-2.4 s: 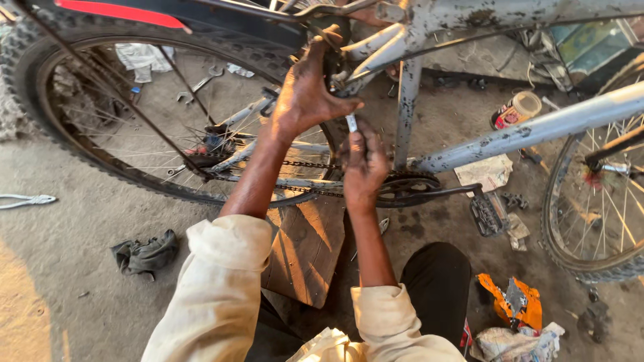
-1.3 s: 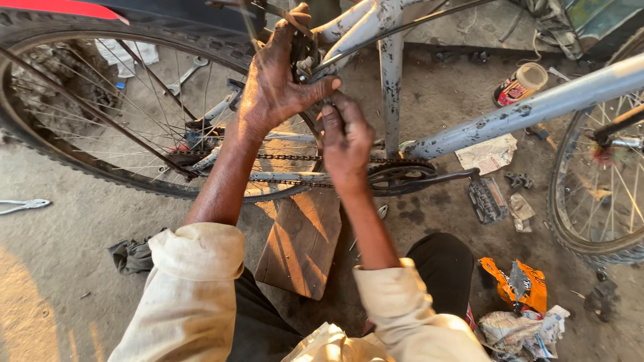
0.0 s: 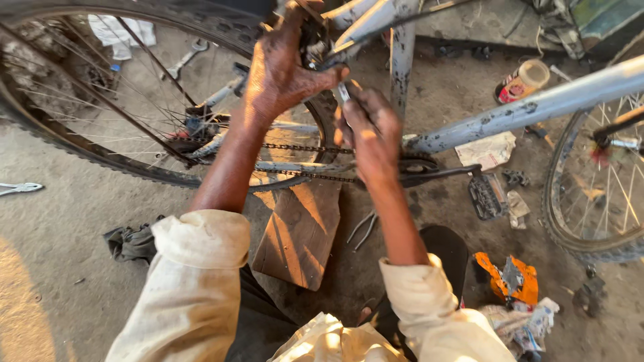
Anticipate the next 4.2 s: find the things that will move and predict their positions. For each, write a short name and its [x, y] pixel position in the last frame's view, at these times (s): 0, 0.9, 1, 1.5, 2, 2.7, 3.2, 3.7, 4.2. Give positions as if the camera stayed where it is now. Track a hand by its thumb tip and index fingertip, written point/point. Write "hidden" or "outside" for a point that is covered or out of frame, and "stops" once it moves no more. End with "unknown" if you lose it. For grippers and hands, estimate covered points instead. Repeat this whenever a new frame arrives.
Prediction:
small silver wrench: [343, 95] [341, 98] [339, 97] [336, 97] [349, 117] [332, 235] [305, 307] stops
black brake cable: [408, 19] [408, 19] [408, 19] [408, 19] [408, 19] [408, 19] [361, 36] [387, 76] [352, 101]
left hand: [344, 69]/[318, 10] [343, 68]/[317, 10] [341, 69]/[315, 10] [339, 73]/[312, 10] [336, 71]/[306, 11] [241, 71]/[231, 51] [262, 110]/[254, 102] [323, 235]/[322, 207] [287, 253]/[279, 231]
right hand: [352, 101]/[346, 97] [345, 105]/[344, 85] [339, 104]/[340, 82] [341, 103]/[337, 91] [343, 90]/[341, 90] [337, 235]/[337, 229] [348, 157]/[343, 143] [360, 161]/[365, 123] [317, 235]/[301, 211]

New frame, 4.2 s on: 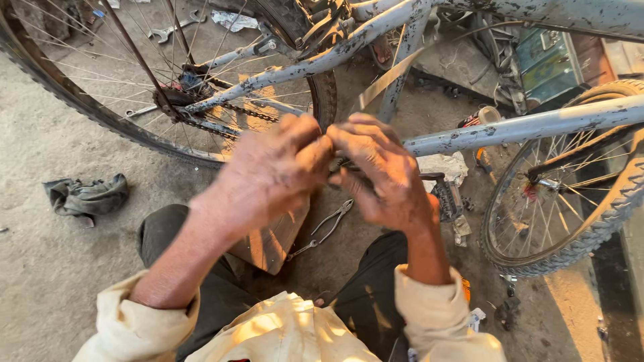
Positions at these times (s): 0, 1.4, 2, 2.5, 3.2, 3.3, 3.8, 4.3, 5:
black brake cable: [408, 62] [438, 5] [436, 3] [434, 2] [429, 2] [429, 0] [412, 6] [452, 42] [444, 4]
left hand: [316, 179]/[319, 154] [355, 34]/[363, 5] [356, 32]/[362, 9] [352, 31]/[348, 0] [339, 27]/[344, 8] [339, 28]/[343, 9] [330, 33]/[334, 23] [297, 52]/[307, 46] [269, 59]/[276, 57]
right hand: [347, 166]/[349, 136] [440, 29]/[418, 14] [442, 24]/[421, 3] [440, 19]/[418, 2] [432, 13]/[420, 8] [432, 10]/[417, 4] [380, 11]/[376, 3] [377, 89]/[383, 65] unknown

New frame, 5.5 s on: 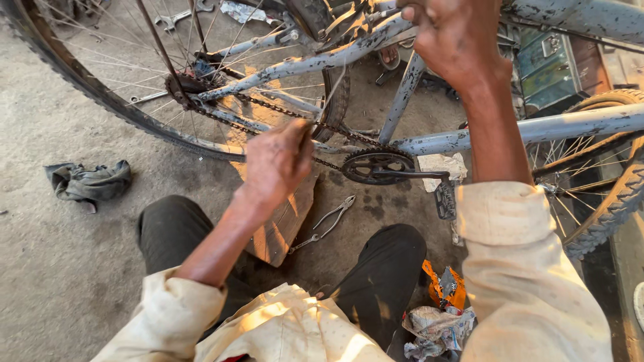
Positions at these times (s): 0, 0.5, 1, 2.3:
black brake cable: [397, 16] [389, 15] stops
left hand: [304, 130]/[302, 129] [278, 118]/[279, 114] [342, 77]/[331, 31] [361, 24]/[364, 18]
right hand: [422, 8]/[410, 10] [416, 11]/[400, 9] [389, 20]/[387, 8] [411, 12]/[410, 11]

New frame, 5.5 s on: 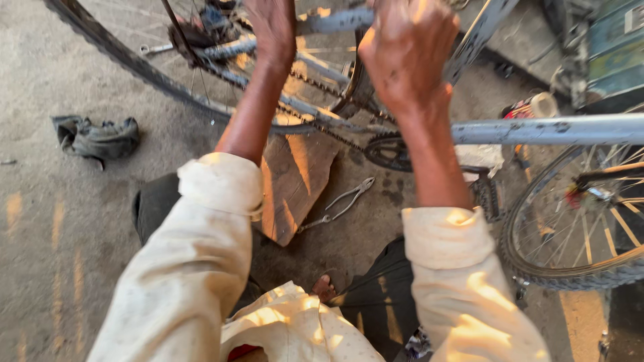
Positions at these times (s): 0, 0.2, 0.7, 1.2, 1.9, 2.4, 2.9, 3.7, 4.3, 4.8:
right hand: [380, 2]/outside [379, 8]/outside [408, 46]/[390, 19] [366, 18]/outside [363, 1]/outside [357, 16]/[355, 16] [302, 87]/[304, 85] [411, 31]/[412, 10] outside [405, 29]/[407, 35]

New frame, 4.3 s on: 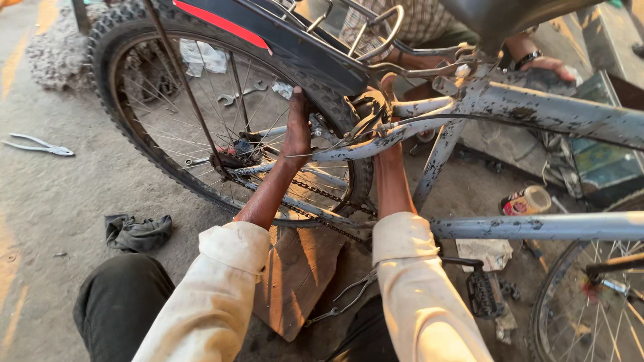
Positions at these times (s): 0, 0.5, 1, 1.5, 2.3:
left hand: [294, 90]/[318, 83] [308, 90]/[326, 88] [313, 98]/[323, 124] [342, 113]/[347, 114] [349, 103]/[355, 111]
right hand: [368, 90]/[371, 84] [389, 145]/[393, 148] [327, 158]/[327, 162] [333, 155]/[331, 142] [379, 164]/[385, 155]

